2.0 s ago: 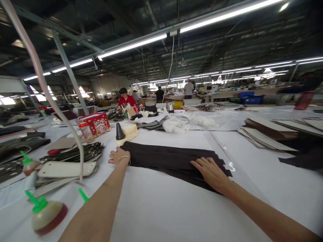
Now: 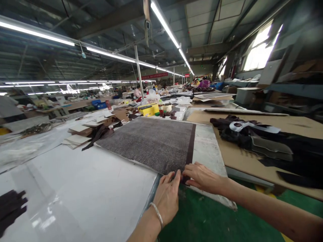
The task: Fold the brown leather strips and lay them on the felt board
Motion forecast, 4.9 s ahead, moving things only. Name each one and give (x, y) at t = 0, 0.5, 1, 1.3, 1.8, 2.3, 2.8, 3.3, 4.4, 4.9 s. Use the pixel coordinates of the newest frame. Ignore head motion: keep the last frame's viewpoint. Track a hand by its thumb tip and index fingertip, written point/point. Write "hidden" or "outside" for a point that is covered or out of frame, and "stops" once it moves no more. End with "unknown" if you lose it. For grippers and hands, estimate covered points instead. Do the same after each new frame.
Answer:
dark brown leather strip: (190, 146) (190, 146) (190, 146) (190, 146) (191, 146) (190, 145) (192, 138) (195, 127) hidden hidden
left hand: (174, 192)/(181, 170) (171, 196)/(177, 172) (171, 197)/(173, 171) (171, 197)/(171, 172) (172, 201)/(175, 173) (180, 196)/(187, 182) (184, 195)/(188, 182) (170, 203)/(168, 181) unknown
right hand: (188, 181)/(186, 179) (186, 179)/(183, 180) (185, 179)/(183, 180) (185, 180)/(183, 182) (186, 179)/(187, 183) (199, 159)/(199, 159) unknown

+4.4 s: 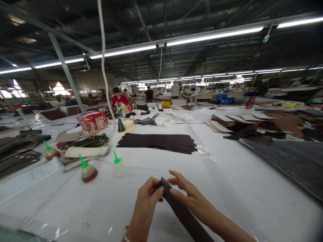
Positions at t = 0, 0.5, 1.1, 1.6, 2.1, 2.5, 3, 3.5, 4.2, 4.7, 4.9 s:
dark brown leather strip: (191, 222) (172, 218) (145, 208) (148, 202) (146, 201) (147, 200) (145, 200) (152, 200) (165, 198) (171, 199) (175, 198)
left hand: (165, 186)/(165, 189) (125, 192)/(121, 192) (121, 201)/(117, 196) (114, 219)/(122, 210) (110, 222)/(117, 210) (109, 224)/(117, 210) (107, 225)/(116, 210) (105, 222)/(118, 212) (111, 217)/(127, 199) (112, 219)/(128, 205) (110, 217)/(128, 206)

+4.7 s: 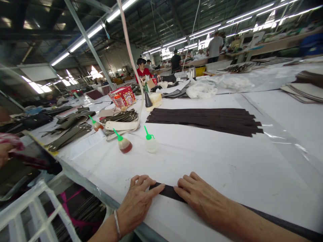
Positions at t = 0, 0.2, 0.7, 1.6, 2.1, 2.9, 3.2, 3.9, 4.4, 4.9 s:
dark brown leather strip: (242, 209) (250, 212) (283, 226) (315, 240) (291, 236) (288, 238) (270, 234) (281, 237) (284, 237) (292, 241)
left hand: (150, 193)/(165, 186) (149, 192)/(166, 186) (157, 194)/(175, 190) (199, 209)/(218, 200) (196, 207)/(224, 204) (229, 215)/(249, 225) outside outside outside outside
right hand: (184, 196)/(179, 198) (188, 197)/(185, 199) (212, 204)/(206, 206) (242, 215)/(245, 223) (281, 231)/(282, 240) outside outside outside outside outside

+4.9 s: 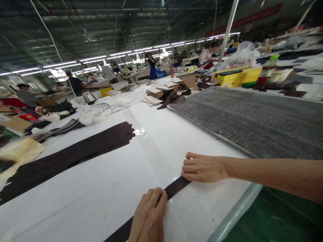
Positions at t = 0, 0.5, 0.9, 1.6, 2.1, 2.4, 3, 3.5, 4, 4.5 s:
dark brown leather strip: (130, 225) (135, 221) (139, 216) (148, 212) (151, 208) (155, 208) stops
left hand: (154, 207)/(167, 195) (159, 201)/(173, 184) (165, 196)/(176, 194) (178, 190)/(188, 174) (184, 187)/(191, 183) (188, 187)/(194, 174) (187, 187)/(194, 172) (189, 188)/(198, 174) (191, 190)/(198, 174) (187, 187)/(193, 171)
right hand: (188, 176)/(190, 177) (191, 172)/(191, 176) (192, 174)/(195, 176) (201, 171)/(195, 170) (205, 169)/(197, 168) (210, 164)/(196, 162) (204, 163)/(195, 165) (200, 162)/(200, 167) (202, 163)/(203, 167) (205, 166)/(198, 167)

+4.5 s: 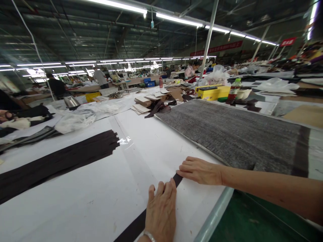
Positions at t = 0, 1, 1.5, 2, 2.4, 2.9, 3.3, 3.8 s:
dark brown leather strip: (136, 225) (125, 241) outside outside outside outside outside (110, 241)
right hand: (185, 175)/(180, 176) (192, 172)/(175, 169) unknown

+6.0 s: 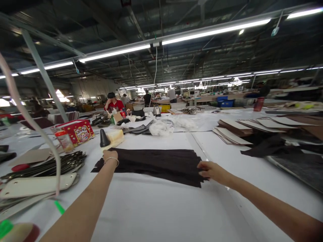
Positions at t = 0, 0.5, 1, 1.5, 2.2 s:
right hand: (199, 173)/(199, 172) (207, 177)/(200, 172) unknown

